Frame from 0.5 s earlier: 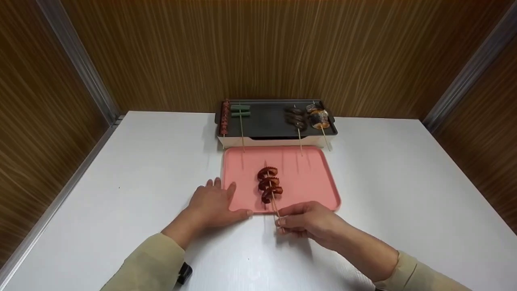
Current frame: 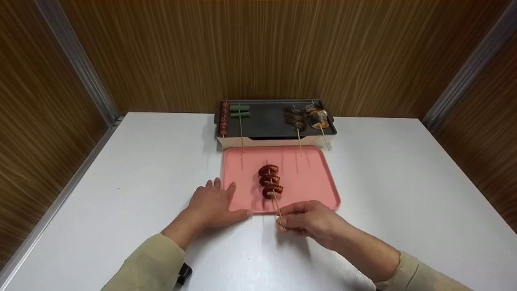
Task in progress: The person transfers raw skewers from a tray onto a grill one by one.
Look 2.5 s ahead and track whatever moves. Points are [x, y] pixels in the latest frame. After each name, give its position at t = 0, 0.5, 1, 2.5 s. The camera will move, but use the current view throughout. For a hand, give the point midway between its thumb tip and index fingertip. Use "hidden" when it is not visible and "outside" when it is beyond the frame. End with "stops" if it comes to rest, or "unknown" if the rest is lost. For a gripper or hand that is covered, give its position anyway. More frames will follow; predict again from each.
reddish-brown curved meat skewer: [271, 181] [272, 163] [275, 130] [267, 114]
right hand: [281, 216] [284, 202] [284, 168] [272, 137]

